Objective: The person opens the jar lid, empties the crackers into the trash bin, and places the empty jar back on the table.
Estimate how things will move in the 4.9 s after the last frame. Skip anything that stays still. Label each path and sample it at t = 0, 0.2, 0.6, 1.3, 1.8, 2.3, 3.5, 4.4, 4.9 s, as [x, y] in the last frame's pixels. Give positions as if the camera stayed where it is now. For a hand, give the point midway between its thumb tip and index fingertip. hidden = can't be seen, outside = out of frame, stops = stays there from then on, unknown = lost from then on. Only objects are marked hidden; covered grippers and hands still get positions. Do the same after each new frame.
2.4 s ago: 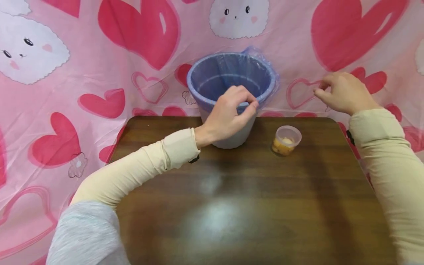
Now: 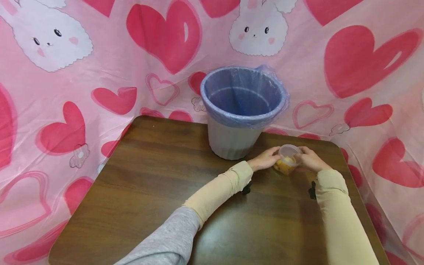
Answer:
clear plastic jar with crackers: [287, 160] [287, 161] [283, 162] [281, 164] [279, 165] [279, 165] [272, 166] [260, 169] [253, 171]
clear round jar lid: [290, 154] [290, 155] [286, 157] [284, 159] [282, 161] [282, 160] [274, 162] [262, 164] [255, 166]
left hand: [284, 152] [283, 151] [282, 152] [281, 154] [279, 155] [278, 155] [270, 156] [258, 160] [250, 162]
right hand: [296, 153] [296, 153] [292, 156] [288, 158] [286, 158] [284, 157] [276, 157] [263, 161] [256, 163]

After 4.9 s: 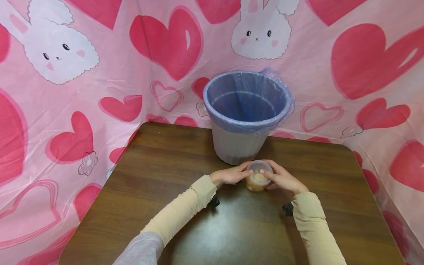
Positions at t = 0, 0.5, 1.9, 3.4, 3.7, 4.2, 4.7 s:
clear plastic jar with crackers: [258, 177] [252, 180] [236, 190] stops
clear round jar lid: [260, 172] [253, 175] [237, 185] stops
left hand: [255, 168] [248, 170] [232, 181] [231, 184] [230, 183] [237, 187] [240, 191]
right hand: [261, 168] [254, 170] [238, 181] [237, 182] [238, 186] [239, 193] [237, 193]

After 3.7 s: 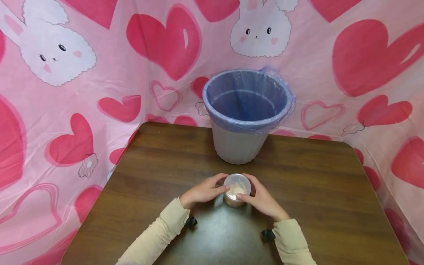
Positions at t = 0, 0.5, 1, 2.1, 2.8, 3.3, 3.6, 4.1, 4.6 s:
left hand: [231, 183] [238, 187] stops

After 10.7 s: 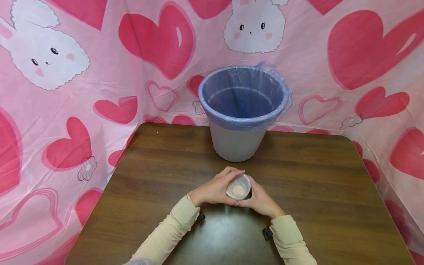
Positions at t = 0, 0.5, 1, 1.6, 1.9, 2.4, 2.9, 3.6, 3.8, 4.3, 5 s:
left hand: [243, 190] [240, 190] [234, 188] [238, 188] [243, 190] [244, 190] [240, 190] [233, 187] [233, 187] [238, 188] [242, 189]

